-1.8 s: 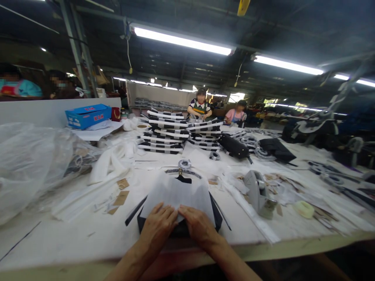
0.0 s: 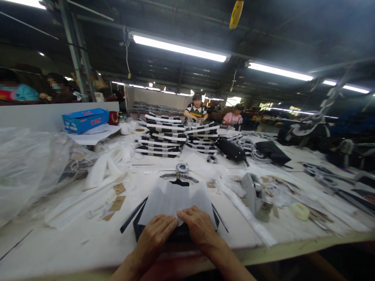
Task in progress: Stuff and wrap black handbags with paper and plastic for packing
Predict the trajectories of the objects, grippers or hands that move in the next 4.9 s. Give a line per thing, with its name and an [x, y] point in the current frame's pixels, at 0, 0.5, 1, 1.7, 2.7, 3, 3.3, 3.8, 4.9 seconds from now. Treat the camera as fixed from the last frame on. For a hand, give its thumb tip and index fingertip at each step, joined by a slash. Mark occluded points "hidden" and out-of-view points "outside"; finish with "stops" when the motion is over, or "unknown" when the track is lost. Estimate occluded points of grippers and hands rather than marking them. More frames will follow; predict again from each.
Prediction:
left hand: [170, 229]/[178, 224] [173, 224]/[181, 224] [170, 223]/[175, 226] [170, 227]/[178, 213] [172, 226]/[178, 220] [172, 224]/[179, 222] [173, 223]/[178, 225] [174, 224]/[178, 227] [175, 233]/[176, 235]
right hand: [185, 220]/[176, 215] [183, 220]/[177, 216] [185, 221]/[176, 217] [186, 225]/[177, 217] [191, 226]/[180, 219] [192, 223]/[181, 222] [191, 224]/[182, 226] [193, 225]/[181, 221] [177, 210]/[181, 212]

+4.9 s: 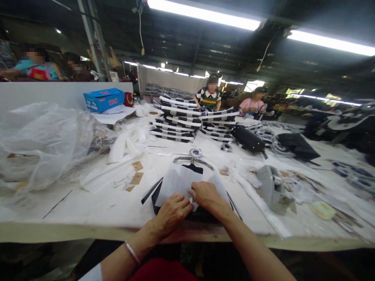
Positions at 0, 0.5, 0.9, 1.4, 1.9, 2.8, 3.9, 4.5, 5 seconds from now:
white tissue paper sheet: [190, 184] [192, 185] [192, 187] [191, 190] [191, 190] [192, 190] [191, 191] [191, 193] [191, 195]
left hand: [189, 210]/[189, 212] [187, 187]/[190, 186] [190, 187]/[192, 185] [192, 187]/[190, 179] [190, 183]/[186, 175] [187, 175]/[182, 177] [184, 177]/[181, 177] [183, 177]/[181, 175] [177, 178]/[181, 176]
right hand: [191, 191]/[193, 193] [193, 189]/[193, 182] [196, 189]/[194, 184] [195, 182]/[194, 181] [193, 182]/[194, 178] [197, 177]/[202, 180] [197, 177]/[202, 163] [197, 176]/[196, 175] [195, 183]/[193, 176]

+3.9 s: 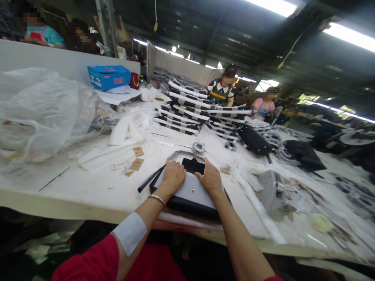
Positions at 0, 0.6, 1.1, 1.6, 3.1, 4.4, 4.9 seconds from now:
left hand: [185, 170]/[182, 170] [184, 170]/[182, 168] [178, 170]/[182, 169] [175, 170]/[182, 168] [186, 204]/[188, 206] [188, 216]/[191, 208] [191, 213]/[193, 204]
right hand: [198, 171]/[205, 158] [198, 171]/[198, 170] [196, 178]/[194, 171] [194, 187]/[188, 183] [192, 198]/[188, 196] [192, 196]/[194, 198] [194, 195]/[192, 196]

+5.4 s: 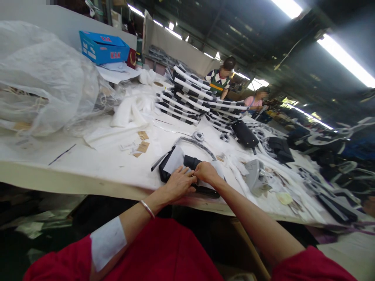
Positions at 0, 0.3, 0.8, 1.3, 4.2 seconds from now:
black handbag with gold clasp: [190, 170] [189, 170] [190, 170] [185, 168] [175, 158]
white tissue paper sheet: [190, 167] [189, 167] [190, 167] [186, 166] [176, 158]
left hand: [194, 190]/[196, 183] [194, 189]/[196, 183] [193, 187]/[199, 177] [189, 185]/[199, 178] unknown
right hand: [196, 175]/[196, 176] [198, 175]/[195, 176] [203, 191]/[199, 179] [203, 191]/[200, 179] unknown

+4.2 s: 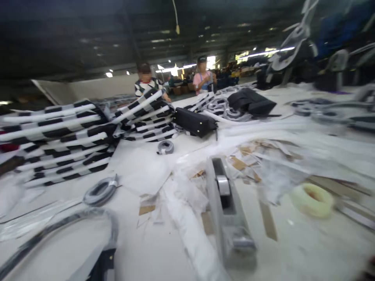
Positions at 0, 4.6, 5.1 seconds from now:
white foam tube: hidden [166, 117] [155, 138]

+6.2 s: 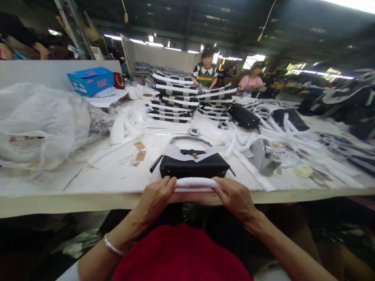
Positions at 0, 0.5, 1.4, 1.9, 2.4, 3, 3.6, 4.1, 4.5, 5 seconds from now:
white foam tube: [195, 183] [196, 180] [201, 173] [199, 173] [197, 179] [196, 178] [197, 181] [200, 179] stops
left hand: [173, 186]/[174, 183] [176, 180]/[176, 177] [188, 172]/[194, 160] [187, 173]/[193, 156] [187, 171]/[192, 164] [178, 171]/[192, 165] [180, 176]/[191, 169] [192, 174]/[198, 166] [186, 171]/[190, 168] [194, 171]/[198, 167]
right hand: [214, 187]/[213, 181] [215, 180]/[212, 175] [212, 174]/[212, 164] [210, 173]/[201, 161] [211, 171]/[202, 166] stops

